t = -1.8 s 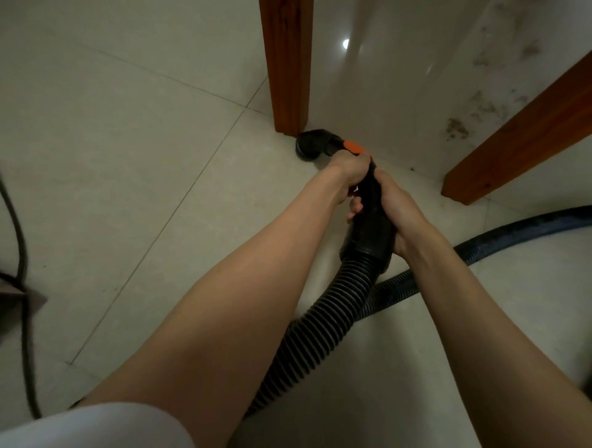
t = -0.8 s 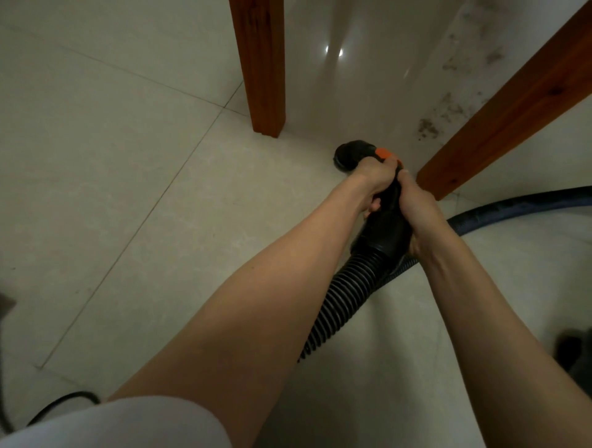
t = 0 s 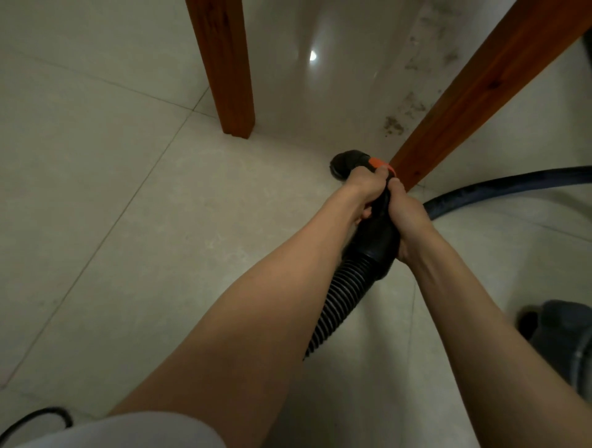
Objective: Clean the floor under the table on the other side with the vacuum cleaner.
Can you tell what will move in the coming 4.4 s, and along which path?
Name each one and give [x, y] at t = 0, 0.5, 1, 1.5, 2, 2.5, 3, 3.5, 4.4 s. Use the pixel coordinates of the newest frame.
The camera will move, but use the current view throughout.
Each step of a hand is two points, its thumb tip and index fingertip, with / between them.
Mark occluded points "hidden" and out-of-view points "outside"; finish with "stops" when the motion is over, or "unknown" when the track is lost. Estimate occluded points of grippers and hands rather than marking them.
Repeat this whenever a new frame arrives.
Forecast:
black vacuum wand with orange collar, round brush and hose: [382, 200] [392, 221] [451, 262] [441, 259] [452, 292] [461, 348] [480, 341] [566, 298] hidden
left hand: [382, 167]/[376, 185] [387, 191]/[382, 203] [461, 236]/[443, 248] [451, 231]/[432, 242] [510, 267]/[474, 282] [522, 344]/[480, 343] [532, 327]/[497, 333] [587, 267]/[532, 290] unknown
right hand: [384, 178]/[363, 198] [391, 207]/[373, 229] [461, 250]/[433, 261] [456, 250]/[427, 267] [501, 283]/[456, 285] [515, 358]/[461, 351] [535, 347]/[487, 343] outside/[549, 326] unknown

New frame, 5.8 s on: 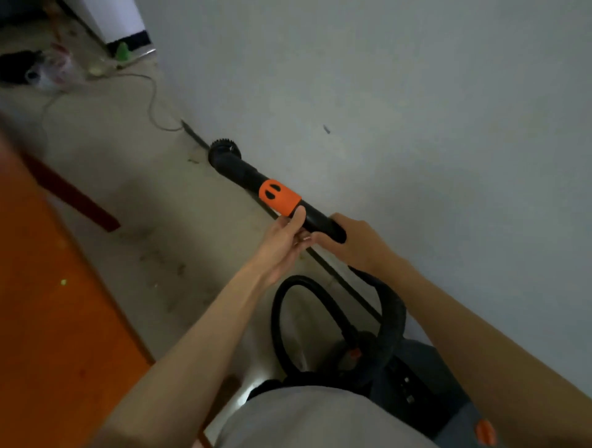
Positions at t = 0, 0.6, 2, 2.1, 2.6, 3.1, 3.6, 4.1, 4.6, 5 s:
black vacuum wand with orange collar, round brush and hose: [310, 217] [444, 248] [152, 142] [131, 131] [35, 114] [151, 131] [168, 187] [191, 252] [187, 281] [203, 305]
left hand: [304, 209]/[314, 213] [446, 247]/[449, 256] [139, 130]/[151, 166] [131, 116]/[134, 152] [99, 112]/[114, 141] [153, 79]/[177, 129] [151, 143]/[159, 155] [170, 216]/[180, 228] [205, 270]/[203, 272] [211, 315]/[205, 312]
right hand: [312, 234]/[321, 233] [430, 251]/[436, 270] [162, 120]/[181, 146] [142, 113]/[161, 137] [50, 79]/[62, 95] [158, 134]/[172, 146] [168, 201]/[181, 189] [192, 260]/[198, 252] [190, 288]/[190, 278] [205, 306]/[207, 298]

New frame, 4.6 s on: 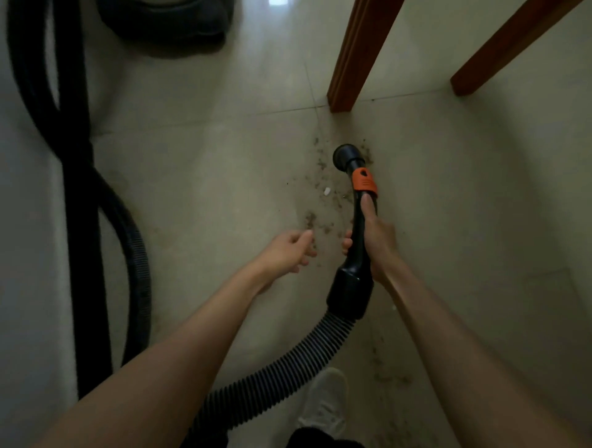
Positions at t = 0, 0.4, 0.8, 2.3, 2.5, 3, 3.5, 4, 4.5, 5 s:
black vacuum wand with orange collar, round brush and hose: [361, 217] [340, 182] [342, 186] [322, 175] [318, 171] [362, 180] [365, 175] [397, 182] [413, 192] [418, 203]
left hand: [310, 228]/[316, 237] [332, 152]/[340, 171] [349, 155]/[346, 170] [326, 151]/[321, 158] [324, 148]/[320, 154] [370, 158]/[364, 167] [372, 150]/[367, 161] [400, 161]/[396, 172] [418, 172]/[411, 183] [421, 184]/[412, 190]
right hand: [359, 196]/[351, 224] [339, 171]/[328, 184] [334, 177]/[321, 186] [320, 164]/[306, 177] [318, 162]/[306, 174] [361, 172]/[348, 176] [367, 166]/[350, 170] [398, 175]/[379, 183] [412, 186]/[389, 197] [418, 199]/[394, 206]

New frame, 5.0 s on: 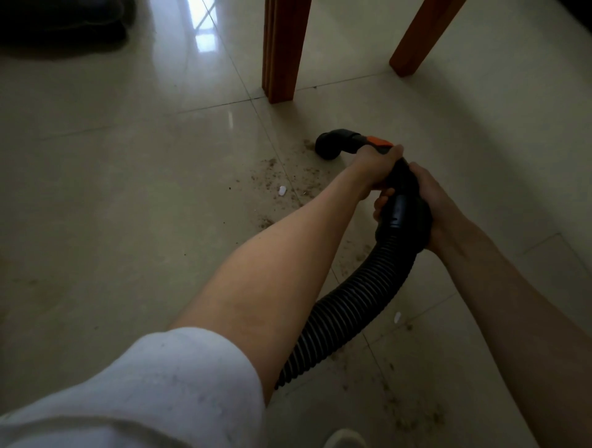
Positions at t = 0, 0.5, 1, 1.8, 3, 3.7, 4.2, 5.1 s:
black vacuum wand with orange collar, round brush and hose: [401, 172] [383, 164] [396, 178] [330, 164] [224, 206] [194, 240] [199, 248] [210, 275]
left hand: [398, 148]/[388, 162] [379, 139]/[367, 152] [395, 151]/[381, 164] [324, 132]/[312, 150] [235, 171]/[234, 199] [204, 210]/[200, 239] [209, 212]/[211, 247] [235, 228]/[229, 256]
right hand: [401, 162]/[373, 179] [383, 153]/[356, 177] [392, 166]/[369, 189] [319, 149]/[301, 179] [238, 190]/[223, 215] [203, 196]/[206, 215] [206, 204]/[215, 219] [230, 206]/[226, 225]

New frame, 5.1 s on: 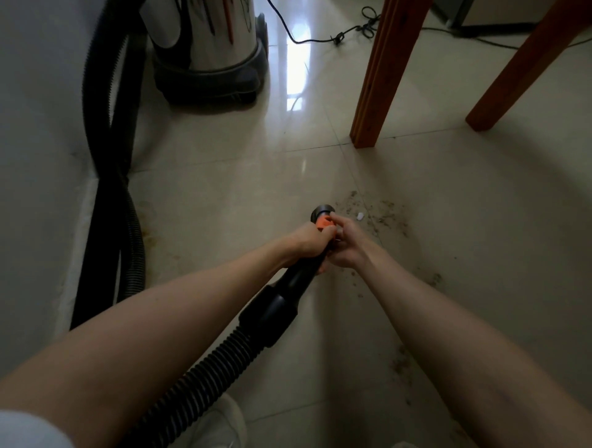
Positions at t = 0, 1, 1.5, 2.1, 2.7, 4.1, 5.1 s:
black vacuum wand with orange collar, round brush and hose: [308, 263] [345, 248] [392, 241] [397, 225] [424, 206] [445, 235] [364, 232]
left hand: [334, 228]/[329, 247] [366, 214]/[360, 238] [393, 211]/[395, 226] [386, 195]/[390, 210] [419, 177]/[417, 191] [435, 204]/[438, 218] [350, 208]/[355, 220]
right hand: [326, 216]/[324, 228] [352, 232]/[330, 239] [394, 219]/[377, 237] [395, 204]/[386, 231] [424, 187]/[414, 214] [444, 217]/[431, 248] [357, 215]/[356, 245]

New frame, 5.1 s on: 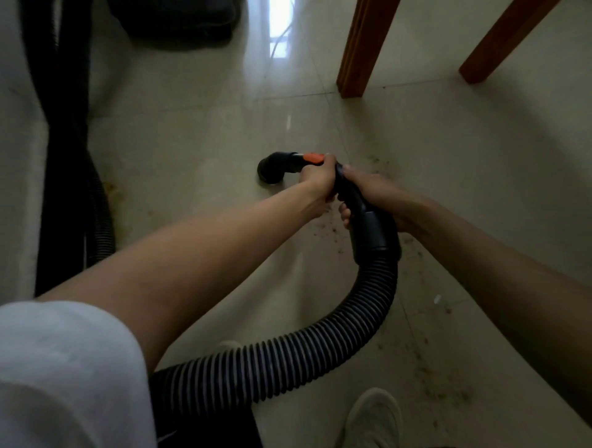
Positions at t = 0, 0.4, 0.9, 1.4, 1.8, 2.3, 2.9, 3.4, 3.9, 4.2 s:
black vacuum wand with orange collar, round brush and hose: [344, 185] [335, 187] [415, 211] [451, 219] [477, 228] [456, 215] [451, 206] [445, 194] [435, 185] [418, 179]
left hand: [331, 159]/[336, 172] [323, 163]/[325, 172] [413, 183]/[409, 201] [455, 190]/[446, 212] [480, 202]/[473, 221] [457, 187]/[451, 204] [450, 179]/[443, 194] [443, 169]/[439, 181] [433, 159]/[428, 174] [415, 153]/[411, 165]
right hand: [337, 165]/[335, 198] [326, 170]/[322, 200] [409, 184]/[386, 205] [449, 196]/[420, 208] [475, 208]/[444, 219] [454, 195]/[424, 204] [450, 185]/[422, 198] [443, 174]/[418, 187] [433, 166]/[405, 179] [418, 160]/[391, 177]

